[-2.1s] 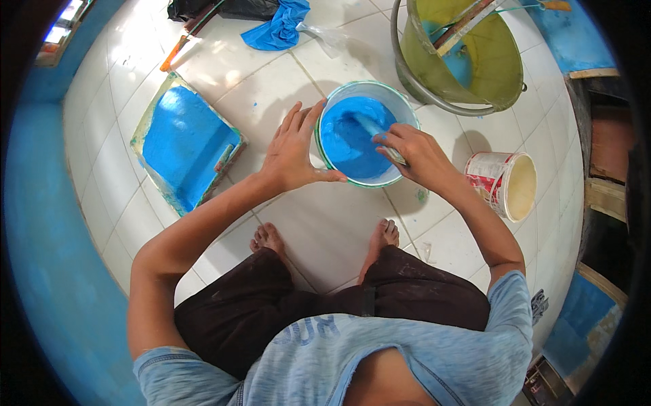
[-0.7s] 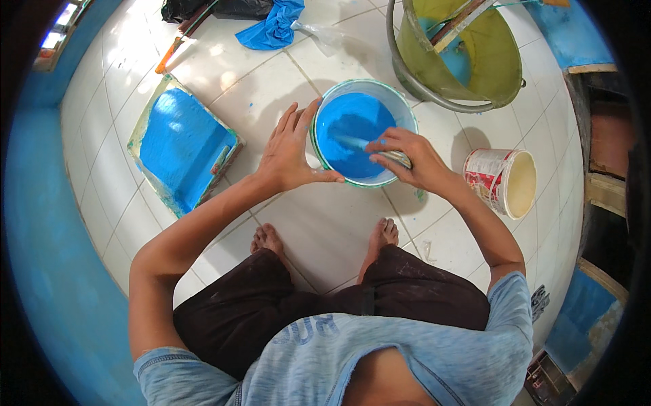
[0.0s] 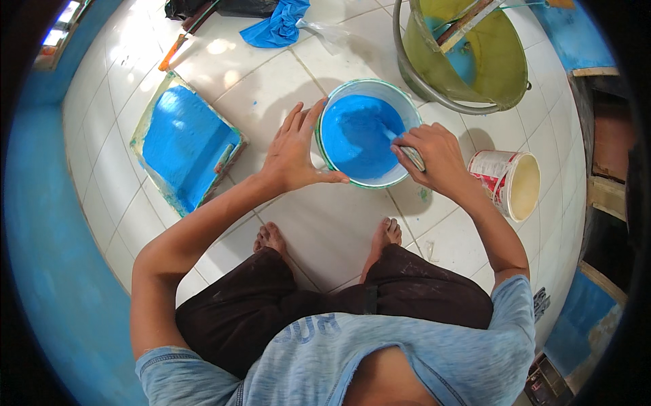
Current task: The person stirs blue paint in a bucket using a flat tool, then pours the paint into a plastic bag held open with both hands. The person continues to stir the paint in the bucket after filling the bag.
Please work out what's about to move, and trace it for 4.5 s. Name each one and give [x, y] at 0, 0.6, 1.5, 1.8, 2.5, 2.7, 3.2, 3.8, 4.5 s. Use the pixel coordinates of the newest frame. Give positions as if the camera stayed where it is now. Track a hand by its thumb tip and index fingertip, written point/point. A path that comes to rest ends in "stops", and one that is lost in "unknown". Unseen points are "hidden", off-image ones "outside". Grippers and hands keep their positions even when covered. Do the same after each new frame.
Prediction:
flat paint-stained stirring stick: [397, 141] [403, 132] [407, 128] [406, 131] [404, 125] stops
clear plastic bag of blue paint: [283, 25] [283, 25] [283, 25] [287, 14] [288, 12] [288, 16] [298, 48] [297, 56] [333, 150]
right hand: [396, 153]/[400, 148] [400, 141]/[401, 134] [422, 138]/[434, 118] [444, 141]/[453, 125] [452, 139]/[456, 129] [458, 139]/[462, 128] [313, 19]/[316, 32] [302, 42]/[313, 46] [365, 113]/[363, 135]

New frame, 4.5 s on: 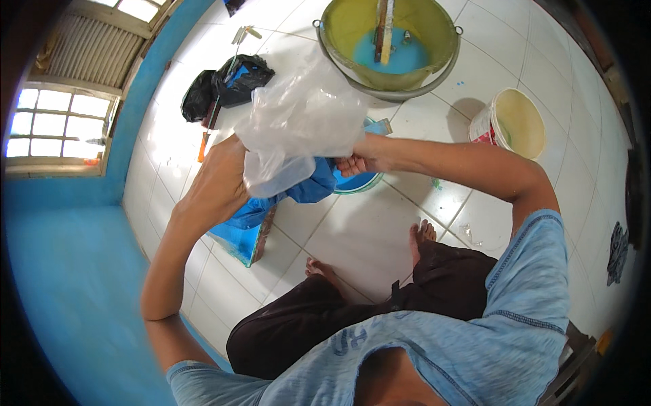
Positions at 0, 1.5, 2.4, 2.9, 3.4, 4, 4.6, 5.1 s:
clear plastic bag of blue paint: [300, 175] [294, 155] [295, 139] [304, 145] [313, 146] [312, 157] [301, 144] [298, 148]
left hand: [266, 166]/[266, 139] [262, 177]/[253, 147] [249, 112]/[244, 111] [267, 115]/[274, 116] [278, 118]/[284, 133] [284, 123]/[280, 129] [262, 155]/[257, 153] [244, 154]/[232, 167]
right hand: [324, 142]/[331, 157] [298, 121]/[299, 122] [313, 117]/[307, 111] [306, 123]/[302, 117] [309, 140]/[300, 116] [309, 142]/[290, 120] [306, 105]/[302, 113] [300, 136]/[309, 118]

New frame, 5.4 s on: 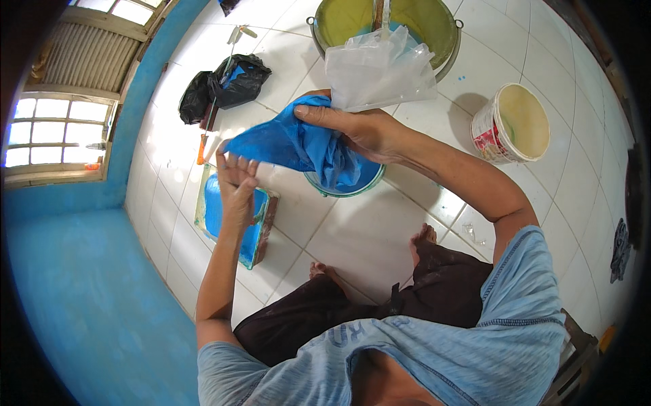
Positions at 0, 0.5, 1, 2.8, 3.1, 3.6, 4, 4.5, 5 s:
clear plastic bag of blue paint: [300, 139] [304, 140] [308, 142] [300, 158] [301, 158] [302, 154] [309, 158] [307, 156] [290, 176]
left hand: [251, 165]/[237, 144] [257, 136]/[266, 139] [270, 147]/[269, 139] [289, 149]/[278, 155] [285, 147]/[276, 146] [255, 137]/[262, 125] [272, 159]/[262, 131] [274, 134]/[279, 140] [309, 167]/[289, 155]
right hand: [298, 113]/[298, 121] [306, 117]/[306, 117] [304, 107]/[295, 118] [327, 148]/[334, 137] [322, 148]/[324, 133] [306, 148]/[314, 132] [302, 159]/[292, 132] [287, 93]/[301, 121] [283, 161]/[278, 141]

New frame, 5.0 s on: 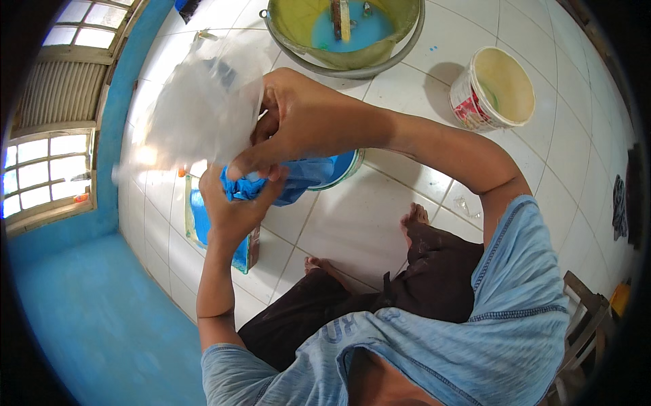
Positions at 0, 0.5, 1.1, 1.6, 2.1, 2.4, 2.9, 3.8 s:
clear plastic bag of blue paint: [254, 183] [235, 154] [235, 135] [225, 142] [265, 113] [274, 82] [283, 159] [284, 170]
left hand: [276, 169]/[254, 159] [259, 127]/[247, 143] [251, 120]/[240, 126] [231, 124]/[237, 136] [241, 94]/[261, 101] [233, 74]/[270, 91] [237, 90]/[284, 94] [233, 109]/[298, 110]
right hand: [237, 173]/[235, 149] [256, 193]/[242, 127] [251, 168]/[240, 143] [248, 174]/[236, 149] [270, 162]/[263, 147] [280, 149]/[267, 129] [278, 135]/[271, 128] [277, 150]/[275, 145]

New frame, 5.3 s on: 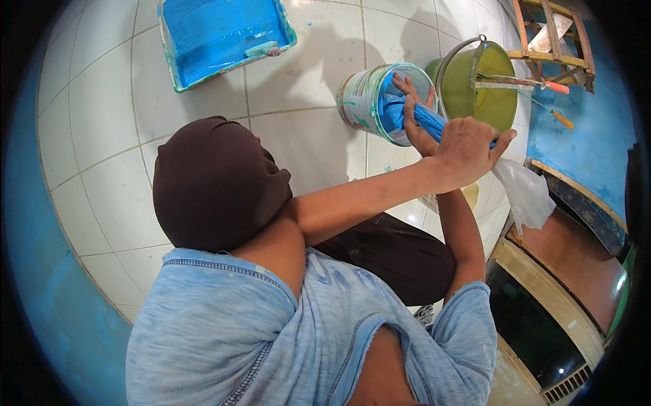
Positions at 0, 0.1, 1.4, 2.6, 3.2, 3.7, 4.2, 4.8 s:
clear plastic bag of blue paint: [427, 121] [427, 120] [429, 123] [431, 130] [431, 131] [438, 139] [434, 139] [440, 139]
left hand: [513, 136]/[486, 152] [512, 136]/[486, 151] [517, 146]/[491, 160] [515, 159]/[492, 167] [515, 164]/[490, 171] [522, 176]/[495, 180] [518, 177]/[491, 180] [529, 163]/[503, 172]
right hand: [406, 97]/[394, 80] [405, 96]/[394, 79] [400, 96]/[394, 76] [394, 97]/[394, 74] [392, 99]/[398, 74] [412, 131]/[429, 90] [402, 110]/[396, 134] [404, 120]/[393, 123]

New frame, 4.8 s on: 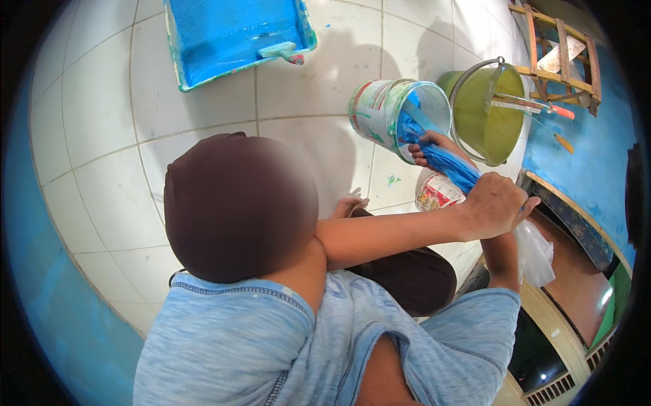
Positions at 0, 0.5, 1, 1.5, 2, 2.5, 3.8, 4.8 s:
clear plastic bag of blue paint: [453, 166] [453, 169] [454, 173] [453, 173] [453, 175] [452, 172] [435, 144] [462, 106]
right hand: [417, 140]/[405, 141] [419, 136]/[417, 141] [420, 134]/[421, 143] [417, 133]/[417, 142] [420, 132]/[418, 143] [422, 129]/[414, 140] [415, 123]/[408, 131] [432, 142]/[430, 125]

